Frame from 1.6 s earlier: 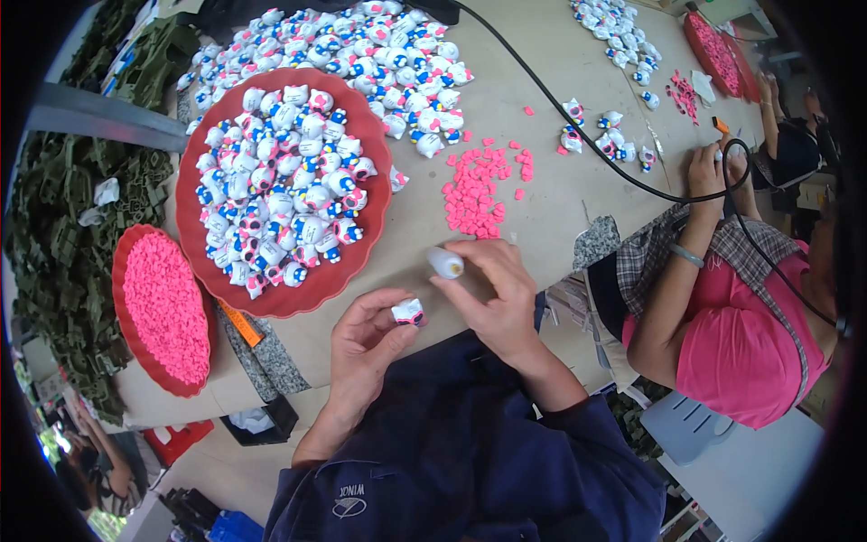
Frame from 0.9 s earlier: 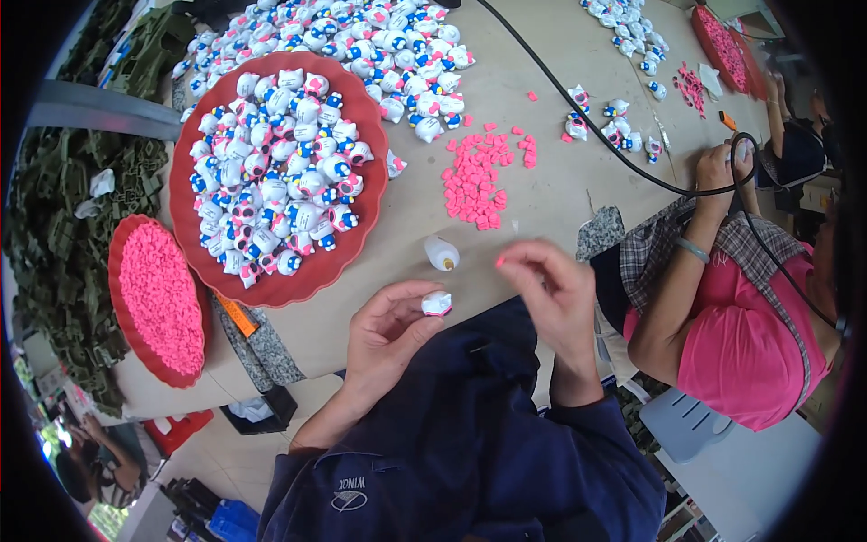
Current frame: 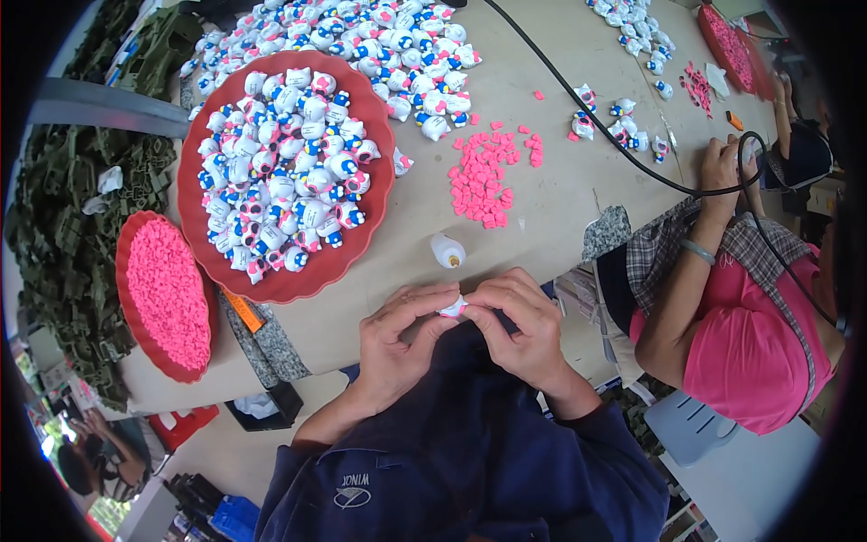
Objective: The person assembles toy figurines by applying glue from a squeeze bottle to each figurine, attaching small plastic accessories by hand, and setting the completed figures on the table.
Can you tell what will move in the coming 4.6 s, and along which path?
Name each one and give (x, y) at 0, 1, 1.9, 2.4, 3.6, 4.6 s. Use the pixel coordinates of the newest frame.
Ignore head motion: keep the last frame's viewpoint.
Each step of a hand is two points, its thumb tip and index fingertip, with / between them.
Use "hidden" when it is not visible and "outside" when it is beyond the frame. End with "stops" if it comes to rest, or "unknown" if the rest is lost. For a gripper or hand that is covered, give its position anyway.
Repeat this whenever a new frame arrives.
glue squeeze bottle: (447, 251) (545, 271) (540, 275) (548, 280) (573, 289) (585, 300)
left hand: (452, 319)/(452, 294) (440, 139)/(440, 126) (392, 164)/(397, 136) (456, 80)/(455, 49) (628, 155)/(638, 122) (548, 204)/(555, 167)
right hand: (468, 309)/(473, 297) (522, 282)/(543, 253) (523, 285)/(541, 259) (532, 287)/(549, 263) (558, 295)/(575, 272) (568, 305)/(586, 278)

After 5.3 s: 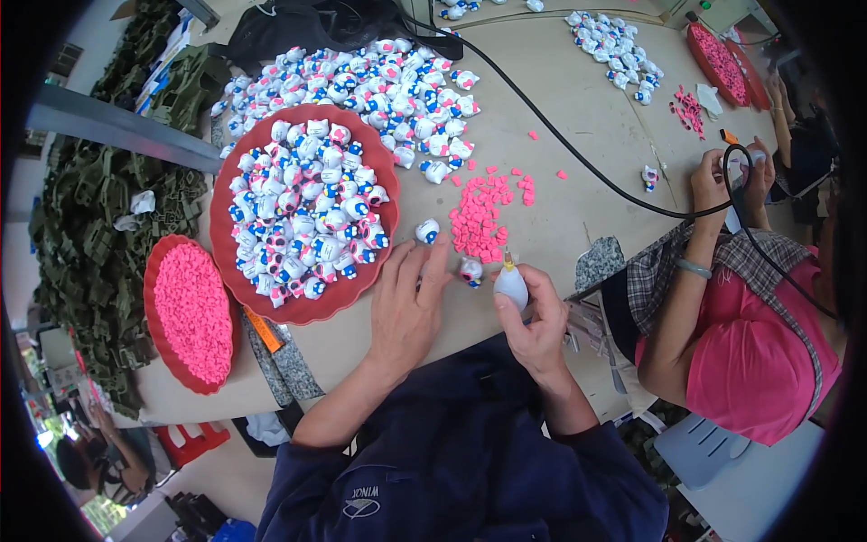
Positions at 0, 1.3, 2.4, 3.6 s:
glue squeeze bottle: (511, 286) (522, 342) (520, 341) (519, 289)
white cat figurine: hidden (446, 319) (444, 315) (451, 339)
left hand: (450, 281)/(441, 236) (449, 338)/(447, 303) (447, 335)/(445, 301) (455, 356)/(455, 324)
right hand: (494, 297)/(509, 271) (504, 355)/(515, 321) (501, 353)/(513, 321) (507, 307)/(519, 274)

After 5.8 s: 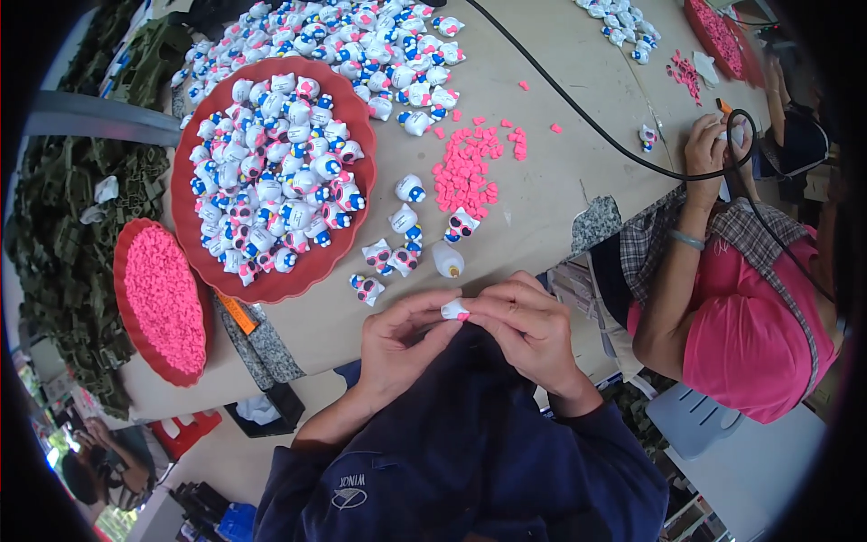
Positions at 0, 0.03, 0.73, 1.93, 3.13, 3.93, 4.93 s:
glue squeeze bottle: (447, 260) (447, 260) (447, 260) (499, 327) (489, 273) (452, 260) (452, 260)
white cat figurine: (366, 287) (366, 287) (366, 287) (411, 299) (404, 305) (435, 313) (335, 254)
small pink plastic bow: hidden hidden hidden hidden hidden (483, 274) (346, 253)
left hand: (457, 331)/(454, 296) (455, 329)/(453, 295) (345, 293)/(309, 265) (409, 313)/(407, 283) (406, 322)/(398, 292) (430, 329)/(426, 298) (359, 282)/(341, 256)
right hand: (474, 319)/(469, 301) (473, 319)/(468, 301) (463, 293)/(477, 259) (469, 348)/(485, 297) (477, 286)/(491, 253) (498, 273)/(499, 265) (470, 300)/(481, 275)

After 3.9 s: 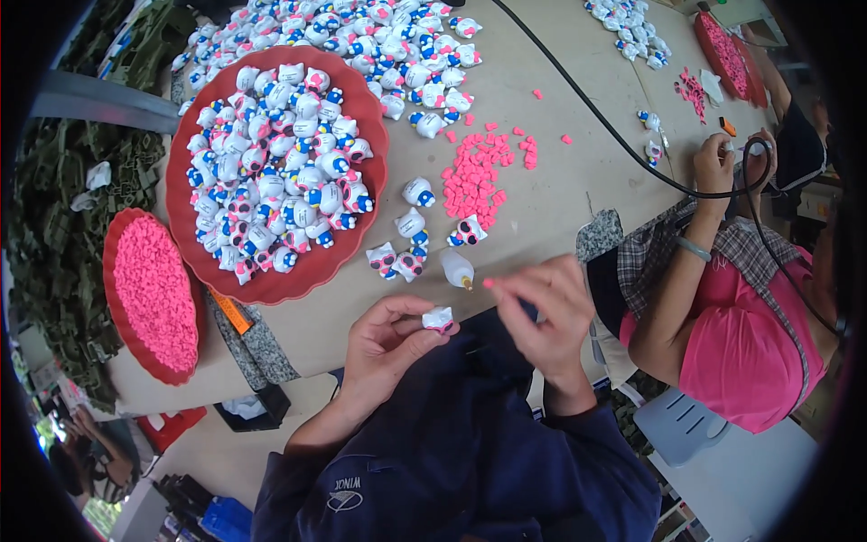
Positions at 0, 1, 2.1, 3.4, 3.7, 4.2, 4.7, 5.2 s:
glue squeeze bottle: (458, 268) (458, 268) (511, 335) (454, 272) stops
white cat figurine: (438, 320) (340, 257) (311, 262) stops
white cat figurine: (409, 264) (409, 264) (423, 304) (408, 311) (417, 312) (422, 310) (445, 321) (443, 318)
small pink plastic bow: (488, 283) (351, 257) hidden hidden hidden hidden hidden hidden
small pink plastic bow: hidden hidden hidden hidden hidden (493, 218) (454, 326) (454, 319)
left hand: (432, 336)/(429, 304) (362, 286)/(347, 260) (431, 318)/(428, 284) (417, 326)/(406, 292) (423, 327)/(412, 297) (425, 327)/(419, 296) (442, 335)/(440, 303) (443, 330)/(441, 305)
right hand: (502, 283)/(505, 275) (474, 308)/(486, 284) (479, 350)/(496, 305) (458, 285)/(469, 256) (517, 211)/(515, 197) (511, 227)/(510, 216) (462, 322)/(470, 304) (460, 318)/(460, 308)

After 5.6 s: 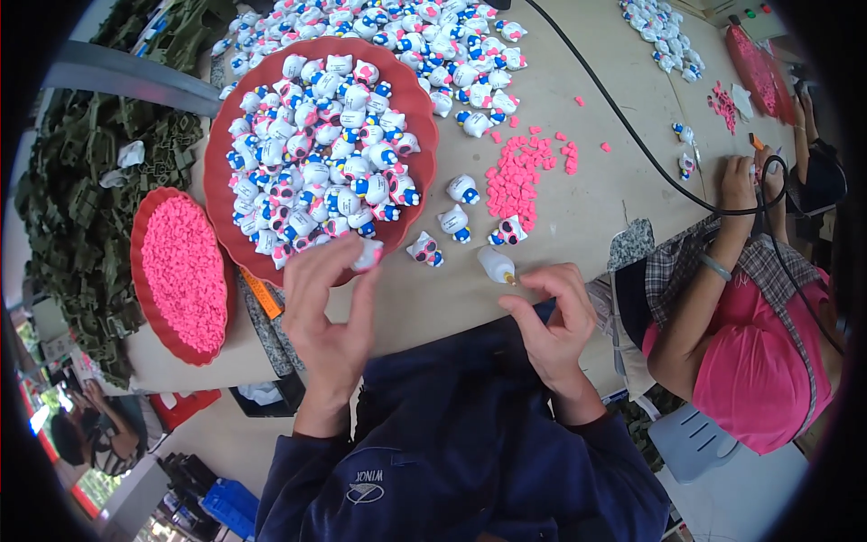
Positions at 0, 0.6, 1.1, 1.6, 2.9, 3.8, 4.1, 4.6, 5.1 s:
glue squeeze bottle: (497, 266) (538, 308) (558, 321) (545, 319) (498, 266) stops
white cat figurine: (424, 249) (434, 246) (462, 278) (464, 283) (438, 297) (470, 307) (481, 313) (480, 321) (379, 221)
left hand: (385, 278)/(372, 252) (439, 274)/(443, 249) (461, 296)/(455, 262) (462, 303)/(457, 271) (440, 316)/(429, 284) (466, 327)/(461, 295) (479, 330)/(477, 303) (477, 337)/(479, 313) (453, 254)/(446, 231)
right hand: (501, 301)/(517, 283) (508, 319)/(536, 283) (520, 333)/(543, 290) (514, 328)/(531, 291) (492, 277)/(509, 252) (519, 307)/(520, 295) (501, 319)/(500, 305) (496, 323)/(497, 311) (491, 286)/(510, 257)

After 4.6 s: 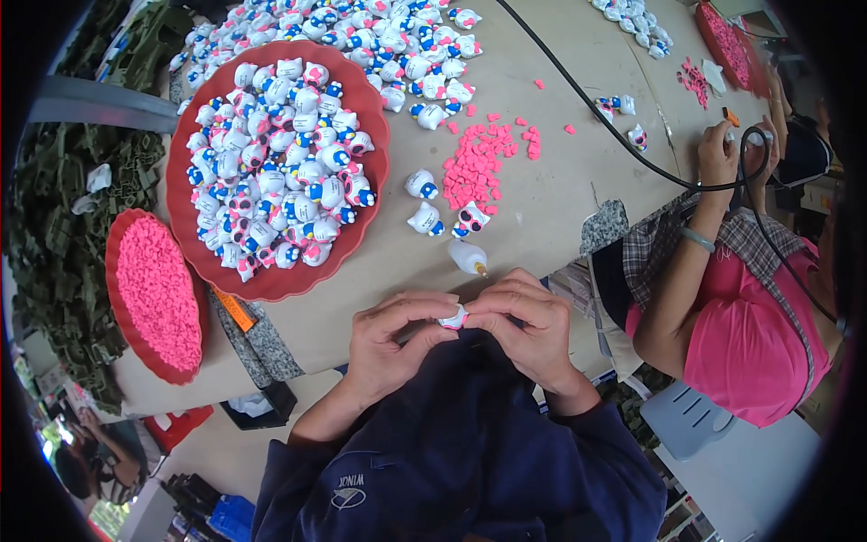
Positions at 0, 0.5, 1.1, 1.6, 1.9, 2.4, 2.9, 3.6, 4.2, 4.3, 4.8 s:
glue squeeze bottle: (467, 256) (465, 258) (536, 312) (520, 315) (513, 314) (524, 308) (450, 262) stops
white cat figurine: (452, 317) (342, 223) stops
white cat figurine: (425, 220) (425, 221) (434, 269) (428, 278) (427, 278) (426, 279) (410, 299) (441, 305) (454, 312) (451, 310) (315, 243)
small pink plastic bow: hidden hidden hidden hidden hidden hidden hidden (463, 295) (467, 313) (464, 311) hidden
left hand: (451, 333)/(451, 309) (419, 251)/(410, 228) (434, 290)/(433, 247) (433, 298)/(418, 251) unknown
right hand: (470, 318)/(470, 306) (462, 280)/(479, 250) (504, 321)/(525, 279) (490, 328)/(507, 285) (488, 330)/(502, 286) (497, 321)/(511, 282) (456, 282)/(469, 250) (484, 302)/(481, 291) (475, 308)/(475, 299) (471, 308)/(471, 299) (451, 283)/(470, 248)

